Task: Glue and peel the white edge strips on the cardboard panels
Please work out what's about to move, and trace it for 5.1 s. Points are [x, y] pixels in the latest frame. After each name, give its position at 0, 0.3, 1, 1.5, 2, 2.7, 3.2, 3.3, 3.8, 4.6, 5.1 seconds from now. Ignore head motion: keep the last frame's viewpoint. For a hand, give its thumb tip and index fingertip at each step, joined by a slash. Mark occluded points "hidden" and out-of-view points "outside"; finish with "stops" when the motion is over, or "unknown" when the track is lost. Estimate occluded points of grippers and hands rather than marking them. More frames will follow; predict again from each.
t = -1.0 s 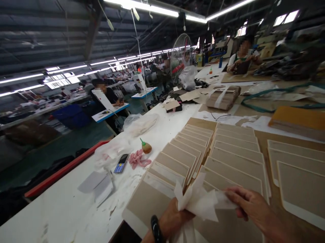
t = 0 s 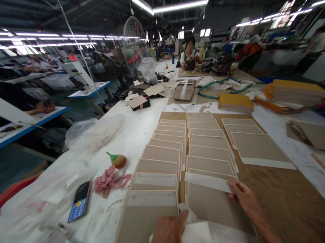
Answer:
bundle of white strips: [186, 211] [208, 204] [207, 209] [206, 196] [205, 195] [206, 196] [206, 195] [206, 196] [206, 196] [205, 199] [207, 196]
white edge strip: [209, 182] [213, 180] [212, 181] [214, 178] [212, 177] stops
right hand: [229, 182]/[227, 184] [234, 180]/[231, 182] [231, 178]/[230, 181] [232, 177]/[231, 182] [230, 175]/[234, 182] [232, 174]/[234, 181] [233, 174]/[235, 179] [235, 173]/[236, 177] [229, 187]/[220, 175] [221, 184]/[214, 174] [221, 184]/[213, 173]

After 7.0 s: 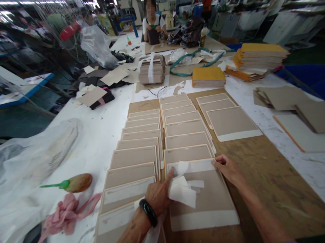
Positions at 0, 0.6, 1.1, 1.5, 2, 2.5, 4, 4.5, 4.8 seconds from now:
bundle of white strips: [180, 190] [177, 181] [180, 195] [198, 206] [226, 222] [184, 216] [182, 178] [180, 177] [179, 177]
white edge strip: hidden hidden hidden hidden hidden [212, 198] [188, 149] stops
left hand: [169, 193]/[172, 169] [171, 185]/[177, 168] [184, 203]/[186, 176] unknown

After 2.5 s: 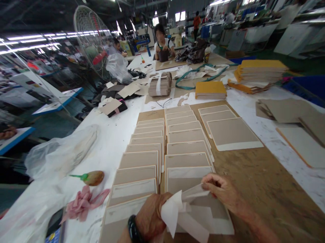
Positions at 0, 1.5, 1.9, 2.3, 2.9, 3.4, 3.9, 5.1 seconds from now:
bundle of white strips: [175, 209] [179, 181] [177, 180] [177, 179] [178, 175] [177, 175] [178, 177] [178, 179]
white edge strip: [195, 192] [186, 155] [185, 155] [184, 155] [185, 152] [183, 152] [182, 151] [187, 151]
left hand: [178, 215]/[178, 214] [167, 174]/[175, 162] [165, 174]/[174, 161] [165, 174]/[173, 160] [163, 175]/[173, 158] [162, 174]/[173, 158] [163, 173]/[173, 161] [164, 175]/[173, 161]
right hand: [202, 184]/[203, 188] [203, 155]/[205, 159] [203, 154]/[206, 159] [203, 155]/[204, 159] [203, 154]/[206, 155] [203, 154]/[206, 155] [195, 161]/[190, 154] [194, 159]/[189, 158]

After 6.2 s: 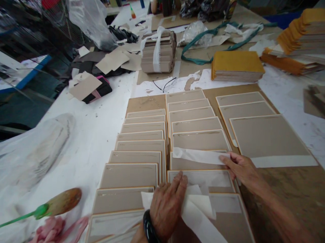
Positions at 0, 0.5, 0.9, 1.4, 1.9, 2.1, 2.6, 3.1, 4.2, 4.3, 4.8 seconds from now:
bundle of white strips: [193, 205] [193, 192] [191, 192] [192, 189] [191, 187] [192, 186] [190, 185] [191, 188] [191, 186] [188, 188] [186, 184]
white edge strip: [200, 156] [202, 160] [199, 160] [199, 159] [196, 159] [197, 158] [194, 158] [197, 158] [195, 157] [197, 156] [197, 156]
left hand: [174, 195]/[186, 179] [172, 182]/[183, 163] [170, 182]/[182, 163] [169, 182]/[181, 162] [168, 183]/[180, 162] [170, 182]/[181, 161] [176, 187]/[181, 160] [168, 182]/[180, 162] [166, 181]/[180, 161] [166, 181]/[180, 161] [163, 182]/[175, 159]
right hand: [221, 156]/[225, 164] [223, 158]/[224, 165] [222, 157]/[222, 160] [223, 155]/[223, 158] [222, 154]/[223, 157] [222, 154]/[225, 154] [223, 153]/[225, 152] [223, 154]/[225, 154] [205, 165]/[201, 154] [194, 169]/[191, 156] [215, 170]/[213, 155]

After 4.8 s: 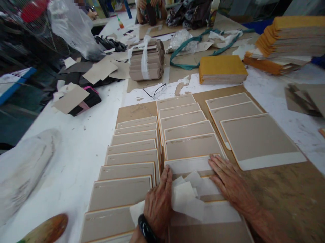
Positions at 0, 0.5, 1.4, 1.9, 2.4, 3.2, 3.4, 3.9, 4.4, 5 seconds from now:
bundle of white strips: [183, 197] [196, 195] [183, 193] [187, 201] [179, 194] [188, 169] stops
white edge strip: hidden hidden hidden [208, 191] [189, 147] [191, 139] [190, 139] [190, 137] [191, 138] [187, 139]
left hand: [159, 197]/[169, 170] [175, 187]/[186, 166] [172, 193]/[172, 168] [175, 199]/[178, 177] [166, 192]/[171, 181] [169, 169]/[177, 147] stops
right hand: [211, 177]/[208, 161] [217, 177]/[208, 162] [232, 175]/[226, 164] [208, 178]/[208, 183] [210, 143]/[211, 146] [213, 138]/[213, 142] [213, 138]/[213, 141] [211, 136]/[213, 140] [211, 137]/[214, 137] [201, 152]/[193, 145]

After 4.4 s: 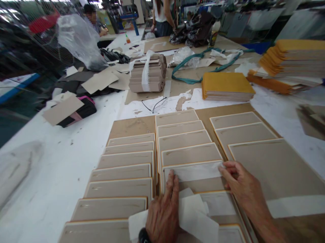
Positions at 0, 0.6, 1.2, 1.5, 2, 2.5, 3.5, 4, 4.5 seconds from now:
bundle of white strips: [191, 212] [188, 211] [189, 217] [187, 218] [188, 218] [188, 218] [189, 211] [189, 213] [178, 204]
white edge strip: [195, 172] [191, 174] [196, 179] stops
left hand: [165, 213]/[176, 177] [163, 212]/[175, 178] [167, 209]/[176, 179] [170, 208]/[176, 182] [169, 209]/[174, 179] [171, 208]/[175, 180] [164, 211]/[174, 177] [166, 212]/[173, 178] [169, 210]/[170, 181]
right hand: [219, 167]/[221, 166] [207, 188]/[196, 176] [172, 174]/[167, 171] [161, 174]/[163, 175] [162, 166]/[160, 167] [160, 172]/[162, 175] unknown

